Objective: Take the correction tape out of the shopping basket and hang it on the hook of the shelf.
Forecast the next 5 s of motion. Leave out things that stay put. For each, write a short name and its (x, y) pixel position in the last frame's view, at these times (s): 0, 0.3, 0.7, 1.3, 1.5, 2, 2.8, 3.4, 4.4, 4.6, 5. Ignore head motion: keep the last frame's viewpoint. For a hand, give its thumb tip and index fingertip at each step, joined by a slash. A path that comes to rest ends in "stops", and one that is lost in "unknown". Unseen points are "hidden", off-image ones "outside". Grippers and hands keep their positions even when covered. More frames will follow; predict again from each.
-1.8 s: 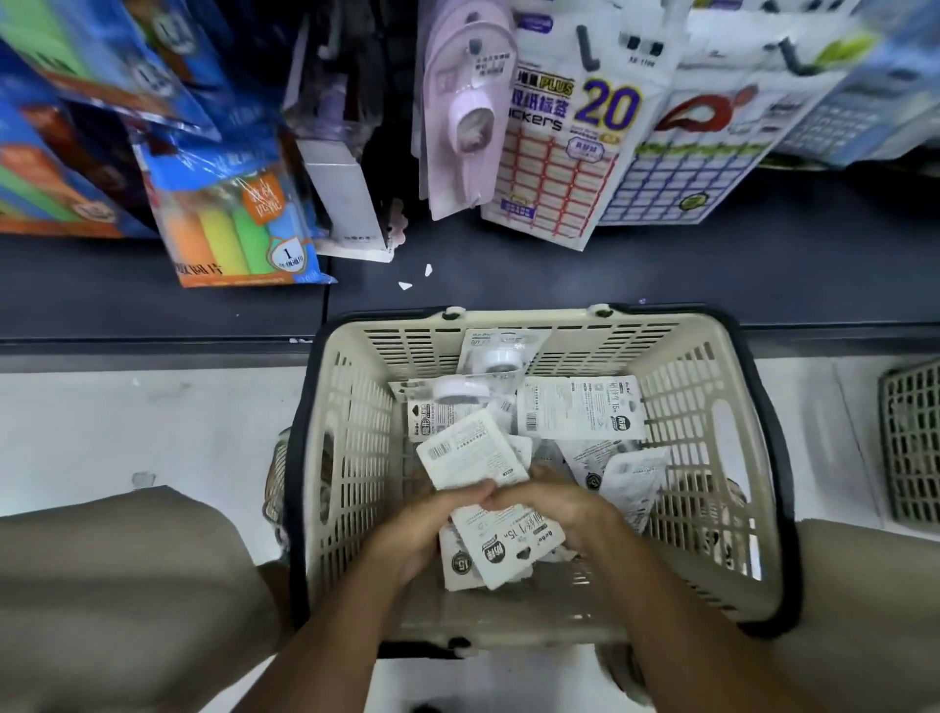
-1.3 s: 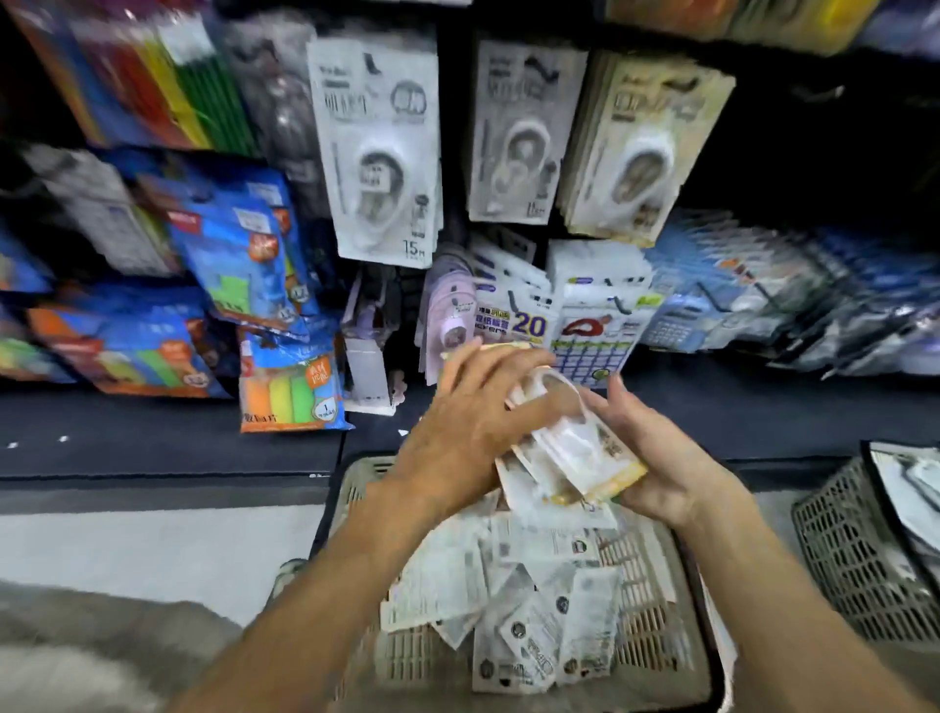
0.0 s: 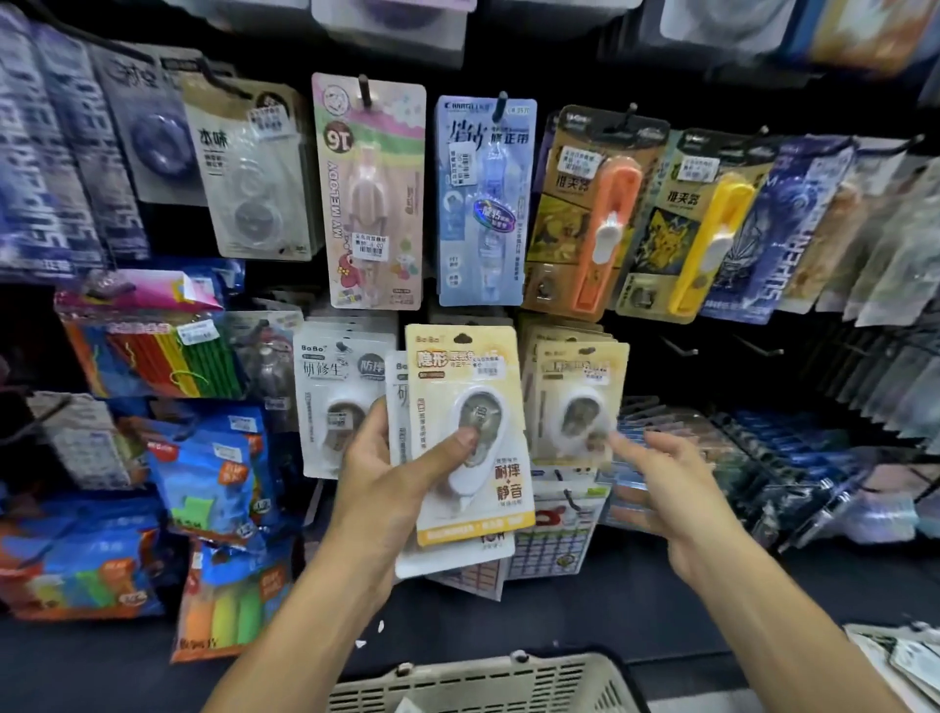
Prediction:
yellow correction tape pack: (470, 434) (555, 420) (604, 417) (551, 387) (551, 387) (551, 387) hidden hidden hidden hidden hidden
white correction tape pack: (419, 507) (467, 457) (459, 448) (567, 428) (593, 429) (485, 400) hidden hidden hidden hidden hidden
left hand: (474, 447)/(444, 394) (498, 436)/(477, 393) (474, 419)/(459, 385) (446, 411)/(441, 382) (413, 429)/(393, 386) (413, 445)/(397, 389) outside outside outside outside outside
right hand: (601, 426)/(628, 425) (552, 442)/(558, 419) (609, 423)/(614, 390) (573, 442)/(616, 378) (589, 439)/(623, 384) (483, 412)/(499, 364) outside outside outside outside outside

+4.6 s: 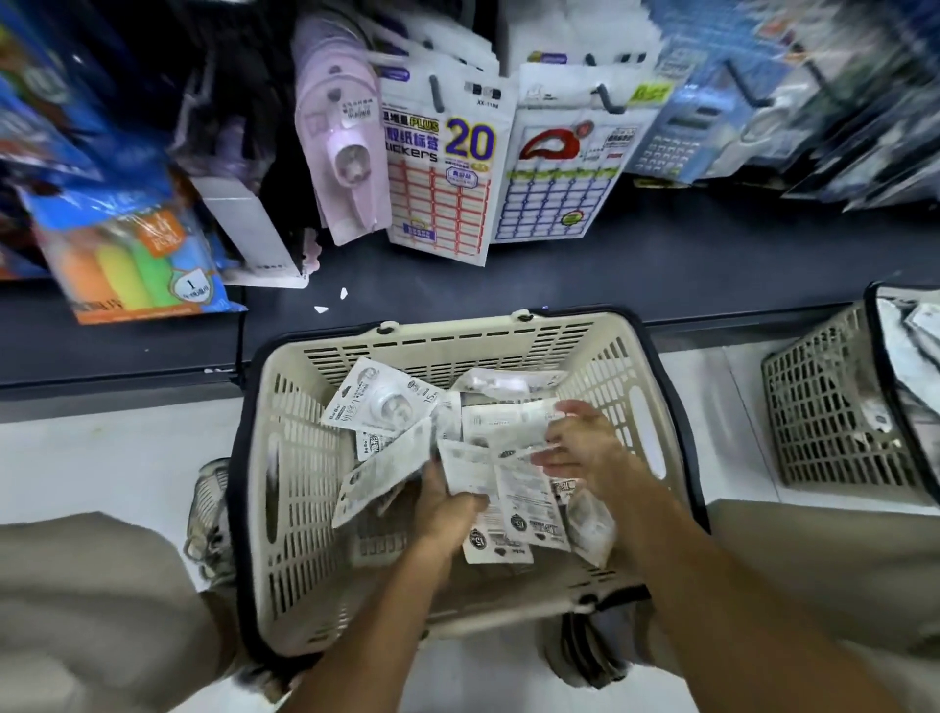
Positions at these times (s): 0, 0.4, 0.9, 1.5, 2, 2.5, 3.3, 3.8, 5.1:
white correction tape pack: hidden hidden (539, 491) (463, 468) (399, 503) (403, 473) (436, 414) (449, 394) outside
yellow correction tape pack: hidden hidden hidden hidden hidden hidden (427, 464) (450, 479) hidden
yellow correction tape pack: hidden hidden hidden (439, 377) (407, 366) (380, 352) hidden hidden hidden
yellow correction tape pack: hidden hidden hidden hidden (390, 425) (373, 417) hidden hidden hidden
left hand: (492, 499)/(471, 442) (479, 523)/(498, 466) (453, 444)/(451, 420) (431, 407)/(421, 402) (383, 422)/(385, 398) (362, 411)/(364, 390) (407, 426)/(411, 403) (397, 357)/(444, 367) unknown
right hand: (546, 440)/(542, 417) (546, 460)/(515, 462) (547, 518)/(529, 435) (508, 495)/(481, 451) (461, 510)/(415, 459) (412, 502)/(386, 477) (458, 394)/(447, 390) (480, 365)/(478, 368) outside

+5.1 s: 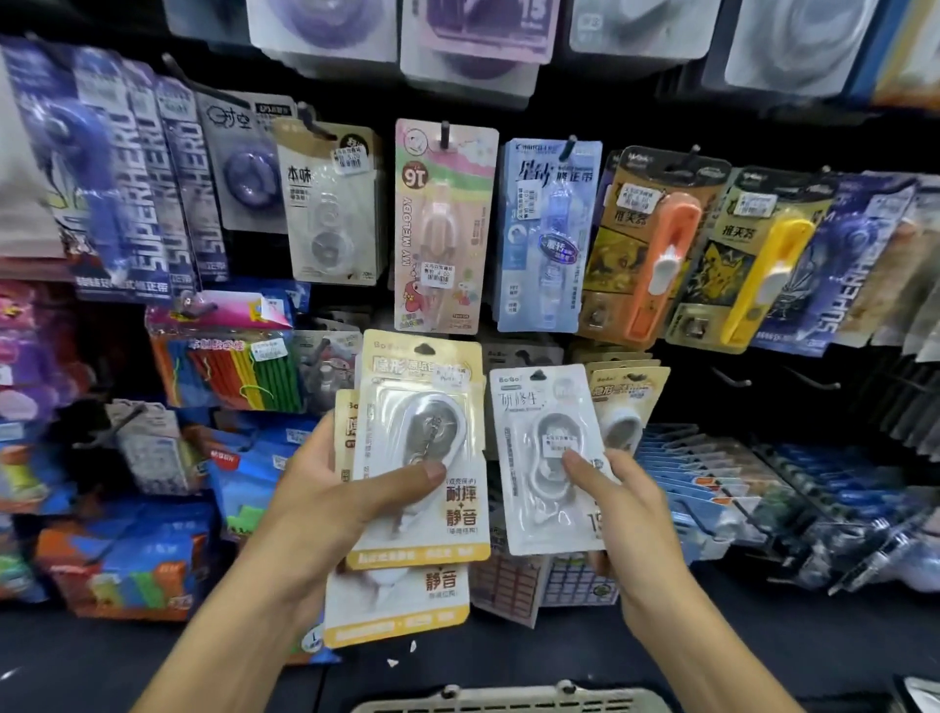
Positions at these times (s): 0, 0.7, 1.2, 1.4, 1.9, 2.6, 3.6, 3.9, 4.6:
white correction tape pack: (551, 457) (530, 422) (518, 401) stops
yellow correction tape pack: (421, 448) (536, 467) (657, 452) (644, 443) (599, 385) (599, 385) hidden hidden hidden
yellow correction tape pack: hidden (591, 425) (557, 404) (553, 390) (529, 384) (676, 452) (605, 388) (605, 388) hidden
yellow correction tape pack: (394, 588) (483, 576) (489, 523) (490, 515) (489, 491) (496, 444) (632, 441) (647, 455) (592, 381)
left hand: (449, 497)/(413, 419) (547, 504)/(511, 442) (540, 499)/(511, 441) (537, 487)/(512, 435) (529, 461)/(490, 421) (525, 467)/(511, 417) (532, 465)/(514, 416) (503, 476)/(486, 413) outside
right hand: (569, 454)/(563, 451) (564, 491)/(553, 491) (692, 478)/(683, 475) (668, 459)/(661, 463) (557, 452)/(558, 445) (699, 473)/(708, 462) (663, 476)/(656, 451) (690, 478)/(679, 441) (599, 711)/(586, 689)

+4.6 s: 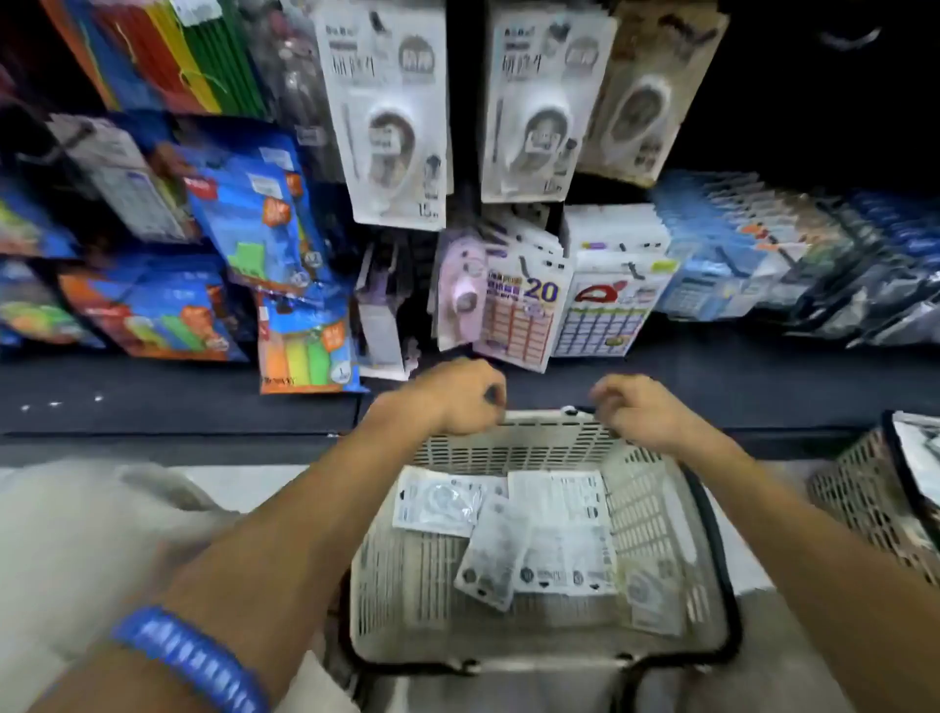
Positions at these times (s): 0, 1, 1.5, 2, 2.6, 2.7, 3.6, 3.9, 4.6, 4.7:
yellow correction tape pack: (566, 560) (553, 534) (557, 530) (562, 526) (583, 488) (615, 451) (627, 203) (628, 195) (740, 116) (729, 119)
white correction tape pack: (558, 498) (558, 498) (558, 498) (544, 493) (552, 433) (549, 383) (520, 138) (544, 79) (547, 61) (559, 62)
yellow correction tape pack: hidden hidden hidden hidden (490, 397) (471, 345) (435, 182) (409, 152) (361, 81) (377, 68)
yellow correction tape pack: (495, 551) (492, 545) (523, 535) (512, 528) (507, 485) (498, 437) (522, 294) (499, 229) (508, 160) (519, 155)
left hand: (489, 435)/(492, 428) (497, 545)/(481, 544) (521, 522)/(515, 522) (517, 516)/(514, 515) (512, 478)/(508, 455) (503, 432)/(496, 411) (520, 242)/(514, 222) (516, 209)/(505, 186) (494, 163)/(471, 125) (508, 159)/(480, 123)
right hand: (597, 420)/(587, 407) (569, 530)/(566, 538) (547, 518)/(536, 536) (546, 502)/(553, 514) (573, 492)/(565, 461) (604, 447)/(595, 423) (656, 240)/(638, 167) (692, 239)/(646, 179) (782, 67)/(762, 122) (775, 57)/(784, 108)

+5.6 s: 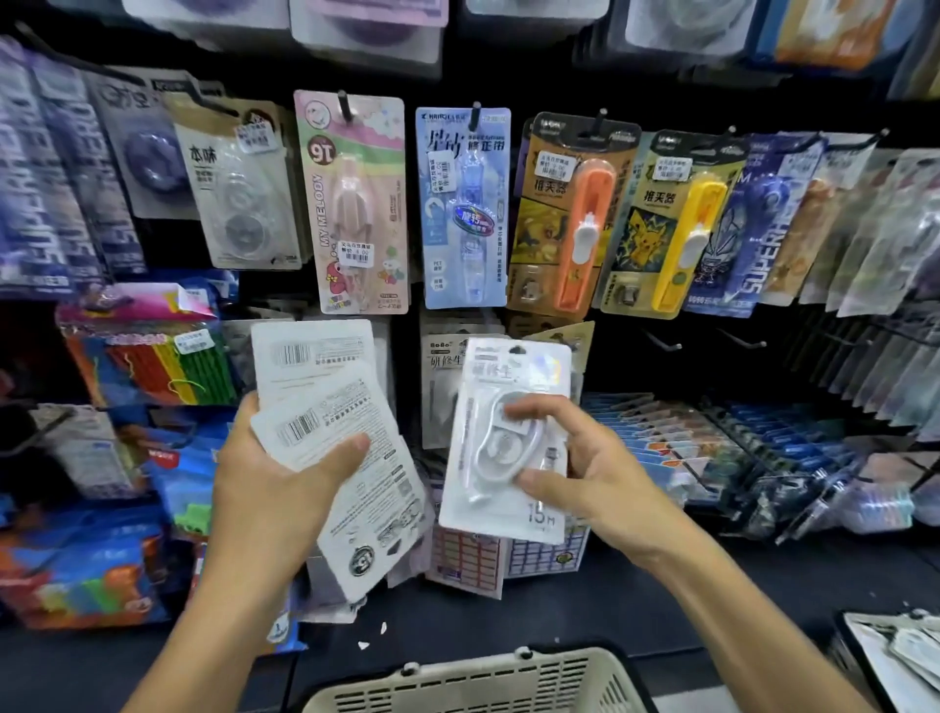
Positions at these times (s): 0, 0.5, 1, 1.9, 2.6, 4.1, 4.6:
white correction tape pack: (507, 438) (477, 421) (471, 375) stops
yellow correction tape pack: (313, 357) (274, 350) (475, 507) (551, 374) hidden hidden hidden
yellow correction tape pack: (345, 478) (332, 457) (388, 431) (442, 441) (565, 392) hidden (542, 397)
yellow correction tape pack: hidden hidden hidden hidden hidden outside (538, 667)
left hand: (364, 441)/(320, 404) (334, 423)/(300, 393) (427, 483)/(415, 395) (435, 440)/(435, 412) (499, 450)/(492, 384) outside outside/(485, 707)
right hand: (512, 474)/(500, 412) (496, 435)/(467, 392) (463, 489)/(449, 446) (565, 413)/(603, 396) (573, 408)/(574, 387) outside (536, 659)/(525, 640)

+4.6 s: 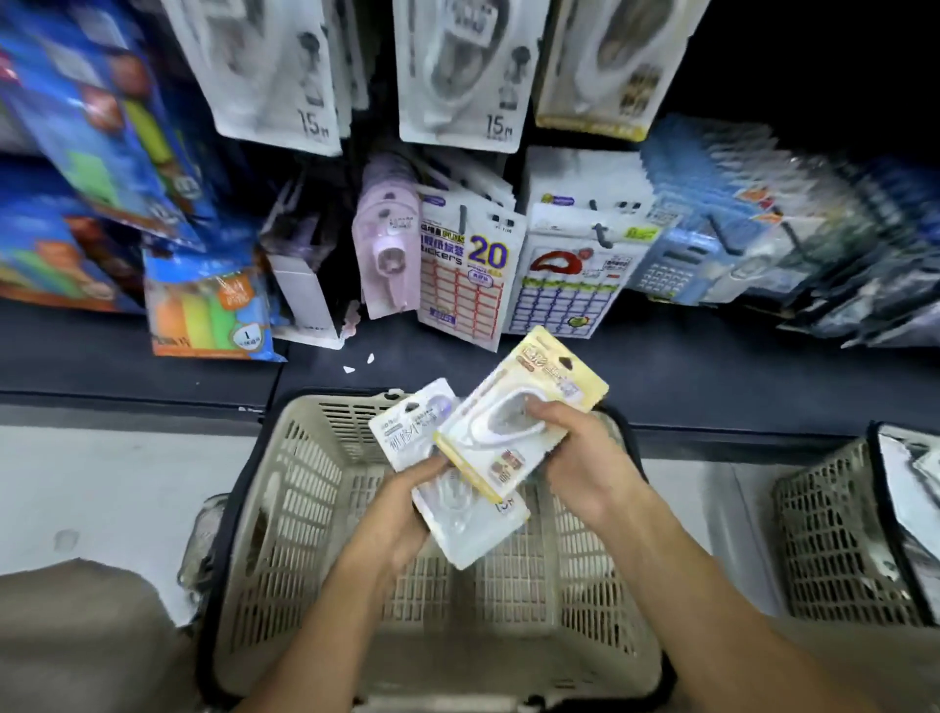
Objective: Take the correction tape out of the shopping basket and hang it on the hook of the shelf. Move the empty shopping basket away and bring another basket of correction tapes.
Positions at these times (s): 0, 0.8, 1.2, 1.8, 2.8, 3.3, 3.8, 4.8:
beige shopping basket with black handles: (438, 559) (438, 559) (438, 559) (438, 559) (438, 559) (465, 526) (174, 537) hidden
white correction tape pack: (445, 478) (394, 91) (414, 54) outside stops
yellow correction tape pack: (520, 413) (678, 9) outside outside hidden hidden hidden hidden
yellow correction tape pack: hidden (352, 302) (292, 73) (297, 52) (664, 50) (635, 15) stops
left hand: (450, 455)/(457, 438) outside outside outside outside (316, 333)/(319, 274) (244, 466)/(249, 421) (730, 518)/(737, 477)
right hand: (520, 406)/(512, 388) outside (444, 22)/outside (312, 33)/outside (697, 15)/outside (631, 440)/(673, 425) (287, 539)/(320, 519) (774, 563)/(757, 561)

